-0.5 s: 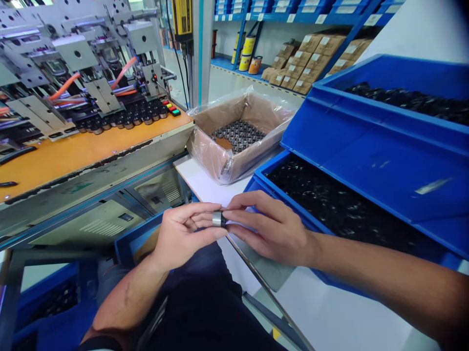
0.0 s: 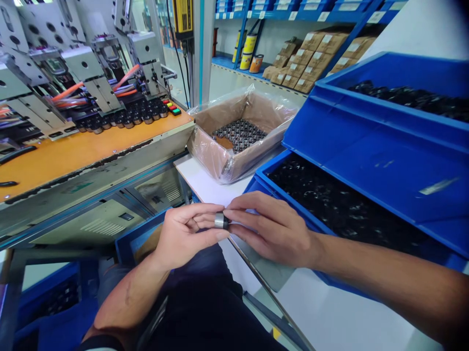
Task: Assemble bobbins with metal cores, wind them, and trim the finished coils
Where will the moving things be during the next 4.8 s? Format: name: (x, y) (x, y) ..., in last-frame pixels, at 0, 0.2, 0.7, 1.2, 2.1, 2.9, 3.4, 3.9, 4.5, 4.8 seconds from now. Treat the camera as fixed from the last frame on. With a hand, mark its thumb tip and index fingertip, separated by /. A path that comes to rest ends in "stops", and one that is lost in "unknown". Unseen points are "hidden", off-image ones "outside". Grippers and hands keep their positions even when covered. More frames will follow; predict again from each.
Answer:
silver metal ring core: (219, 220) (219, 221) (218, 221) (220, 224) (182, 210) (170, 208) (220, 231) (218, 227) (225, 233) (227, 235)
black plastic bobbin half: (226, 221) (225, 222) (225, 222) (225, 225) (182, 205) (166, 209) (215, 231) (214, 227) hidden hidden
left hand: (230, 239)/(226, 209) (231, 239)/(226, 209) (230, 239)/(225, 209) (234, 243)/(228, 213) (185, 215)/(183, 206) (183, 220)/(174, 197) (232, 253)/(227, 220) (232, 246)/(227, 214) (245, 254)/(228, 214) (235, 246)/(232, 226)

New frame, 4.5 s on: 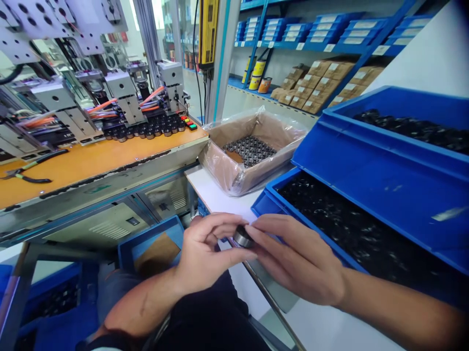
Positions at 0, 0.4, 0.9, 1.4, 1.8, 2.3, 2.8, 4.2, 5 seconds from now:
silver metal ring core: (242, 238) (244, 240) (242, 233) (144, 150) (143, 127) hidden hidden hidden hidden
left hand: (261, 259)/(245, 220) (250, 252)/(249, 231) (241, 242)/(245, 219) (152, 157)/(151, 152) (152, 130)/(153, 127) unknown
right hand: (253, 245)/(243, 234) (255, 242)/(245, 237) (252, 238)/(247, 228) (288, 193)/(286, 187) unknown

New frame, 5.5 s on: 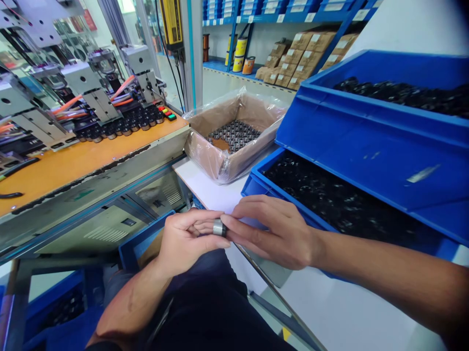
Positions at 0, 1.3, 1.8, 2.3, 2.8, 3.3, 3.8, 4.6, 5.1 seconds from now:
silver metal ring core: (218, 227) (200, 220) (180, 206) (191, 214) (208, 220) (211, 226) (212, 225) (221, 233) (223, 223)
black plastic bobbin half: (224, 229) (199, 219) (176, 206) (186, 215) (204, 221) (207, 226) (207, 225) hidden hidden
left hand: (232, 249)/(224, 215) (219, 234)/(209, 209) (192, 218)/(185, 196) (202, 230)/(196, 203) (223, 236)/(215, 208) (226, 244)/(218, 213) (222, 243)/(217, 213) (228, 243)/(225, 223) (213, 222)/(221, 203)

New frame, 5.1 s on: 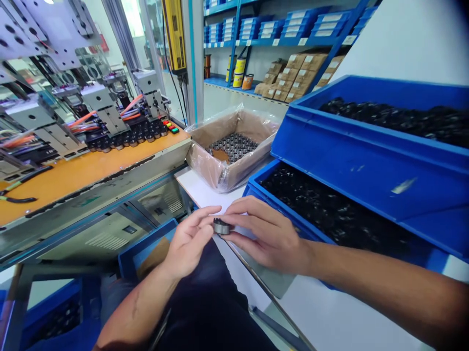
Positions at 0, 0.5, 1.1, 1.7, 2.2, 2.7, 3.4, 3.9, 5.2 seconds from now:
silver metal ring core: (221, 228) (218, 224) (102, 159) hidden hidden hidden hidden hidden hidden
black-handled wire cutters: (13, 191) (13, 191) (13, 191) (13, 191) (13, 191) (13, 191) (7, 199) outside outside
left hand: (213, 227)/(220, 209) (208, 228)/(213, 218) (112, 161)/(109, 159) (16, 228)/(19, 224) (39, 236)/(10, 228) (39, 239)/(10, 221) outside outside (2, 217)/(12, 214)
right hand: (227, 234)/(222, 225) (224, 227)/(214, 221) (219, 239)/(208, 226) (150, 224)/(146, 217) (34, 219)/(29, 201) (97, 167)/(101, 166) (7, 211)/(14, 194) outside outside

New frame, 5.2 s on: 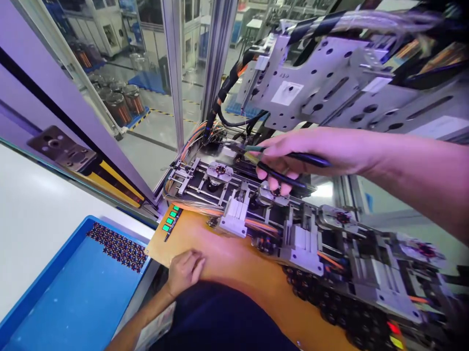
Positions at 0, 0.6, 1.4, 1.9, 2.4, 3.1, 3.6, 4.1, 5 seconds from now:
black-handled wire cutters: (275, 159) (253, 171) (306, 172) (330, 194) (331, 193) (331, 194) (426, 203) (450, 230) outside
right hand: (255, 155)/(257, 173) (233, 166)/(240, 176) (279, 168)/(284, 188) (307, 190)/(315, 204) (306, 185)/(311, 200) (302, 190)/(313, 203) (385, 194)/(402, 216) (406, 220)/(429, 238) outside

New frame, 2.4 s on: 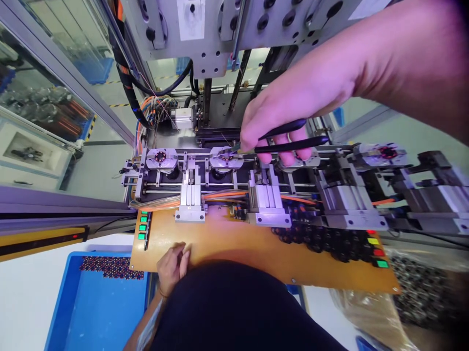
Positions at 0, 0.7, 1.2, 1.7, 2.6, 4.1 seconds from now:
black-handled wire cutters: (270, 144) (268, 147) (368, 117) (410, 134) outside hidden
right hand: (238, 148)/(251, 162) (235, 156)/(252, 165) (316, 126)/(339, 145) (348, 144)/(373, 154) outside unknown

